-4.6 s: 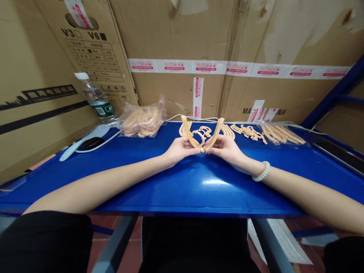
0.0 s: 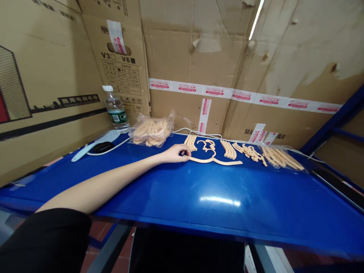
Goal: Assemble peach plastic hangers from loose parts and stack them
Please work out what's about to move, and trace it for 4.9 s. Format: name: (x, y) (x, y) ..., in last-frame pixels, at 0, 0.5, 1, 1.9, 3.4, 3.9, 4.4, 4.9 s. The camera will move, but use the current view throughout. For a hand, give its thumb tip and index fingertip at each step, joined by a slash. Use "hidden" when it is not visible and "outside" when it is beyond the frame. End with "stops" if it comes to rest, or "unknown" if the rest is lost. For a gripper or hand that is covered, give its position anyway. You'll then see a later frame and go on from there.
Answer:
left hand: (188, 158)/(190, 158) (188, 158)/(189, 158) (185, 159)/(184, 159) (184, 156)/(181, 156) (181, 148)/(186, 148) stops

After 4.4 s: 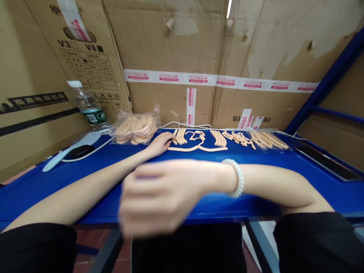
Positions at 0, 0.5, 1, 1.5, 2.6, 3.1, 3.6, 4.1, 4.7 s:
peach plastic hanger arm: (175, 136) (174, 135) (171, 136) (185, 135) (184, 153) (183, 153) (183, 156) stops
peach plastic hanger hook: (189, 133) (188, 133) (190, 127) (196, 141) (207, 141) (205, 143) (203, 145) (206, 146) (207, 146)
left hand: (170, 140)/(175, 142) (171, 141)/(176, 142) (171, 136)/(174, 138) (186, 142)/(187, 145) (195, 158)/(183, 158) (195, 158)/(185, 160) (196, 160)/(188, 164) stops

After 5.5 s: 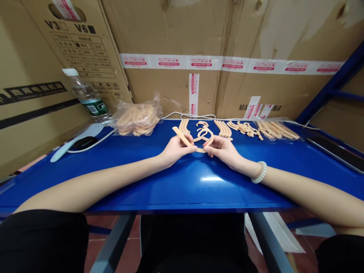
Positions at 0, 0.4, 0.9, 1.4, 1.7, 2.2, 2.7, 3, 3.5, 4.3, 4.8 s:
peach plastic hanger arm: (185, 140) (182, 135) (182, 135) (181, 135) (181, 136) (182, 139) (182, 140) (181, 141) (183, 140) (180, 130) (189, 141)
peach plastic hanger hook: (210, 136) (197, 133) (211, 137) (200, 131) (198, 133) (197, 141) hidden hidden hidden (195, 121) (207, 127)
peach plastic hanger arm: hidden hidden (219, 124) (222, 116) (211, 126) (212, 128) (216, 133) (217, 134) (215, 139) (215, 136) (216, 140)
left hand: (200, 149)/(192, 142) (202, 150)/(195, 147) (202, 149)/(198, 145) (200, 149)/(198, 143) (200, 150)/(197, 145) (202, 152)/(197, 148) (201, 156)/(198, 151) (201, 158)/(197, 153) (200, 158)/(197, 153) (184, 128)/(179, 127) (182, 139)/(177, 140)
right hand: (201, 149)/(206, 148) (212, 131)/(211, 131) (219, 134)/(218, 136) (232, 110)/(230, 112) (224, 120)/(225, 123) (206, 146)/(207, 137) (204, 151)/(205, 144) (203, 153)/(204, 146) (202, 156)/(202, 150) (217, 139)/(219, 135) (225, 142)/(227, 141)

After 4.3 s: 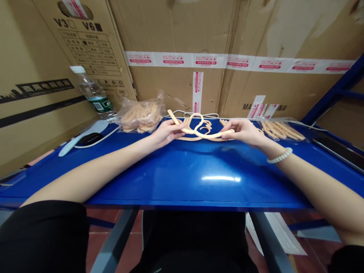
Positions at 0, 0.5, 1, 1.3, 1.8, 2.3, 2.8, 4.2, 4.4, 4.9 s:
peach hanger arm with hook: (191, 140) (191, 140) (194, 143) (196, 148) (197, 145) (197, 141) (196, 142) stops
peach plastic hanger arm: (217, 140) (217, 140) (218, 143) (220, 149) (221, 146) (223, 143) stops
peach plastic hanger arm: (183, 128) (192, 139) (192, 138) (194, 144) (195, 142) (195, 138) (194, 139) stops
peach plastic hanger hook: (198, 120) (211, 126) (208, 129) (211, 135) (211, 132) (210, 128) stops
peach plastic hanger arm: (218, 135) (219, 139) (219, 139) (221, 145) (222, 143) (223, 140) stops
left hand: (188, 126)/(182, 125) (185, 138)/(180, 139) (186, 143)/(187, 140) (185, 147)/(187, 146) (186, 143)/(187, 144) (187, 139)/(188, 140) (187, 139)/(188, 139) (182, 130)/(181, 128) (182, 131)/(182, 127) (178, 129)/(185, 128)
right hand: (220, 137)/(222, 134) (228, 141)/(230, 141) (225, 144)/(224, 141) (228, 149)/(227, 147) (229, 146)/(227, 145) (230, 143)/(226, 142) (232, 144)/(230, 139) (242, 146)/(250, 145) (242, 145)/(250, 144) (239, 144)/(251, 144)

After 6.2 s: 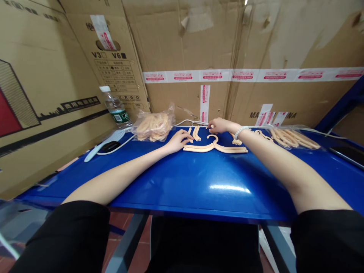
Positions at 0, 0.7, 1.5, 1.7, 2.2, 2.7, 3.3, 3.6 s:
peach plastic hanger arm: (189, 133) (184, 133) (202, 146) (201, 145) (195, 148) stops
peach plastic hanger hook: (209, 127) (211, 130) (220, 140) (222, 137) (219, 147) (217, 140) stops
left hand: (188, 140)/(193, 140) (187, 135)/(190, 136) (209, 151)/(202, 141) (210, 150)/(199, 132) (209, 151)/(197, 148) (211, 153)/(199, 150) stops
right hand: (210, 133)/(208, 130) (217, 127)/(219, 127) (218, 147)/(219, 146) (216, 149)/(227, 149) (215, 149)/(218, 146) (213, 150)/(215, 152) stops

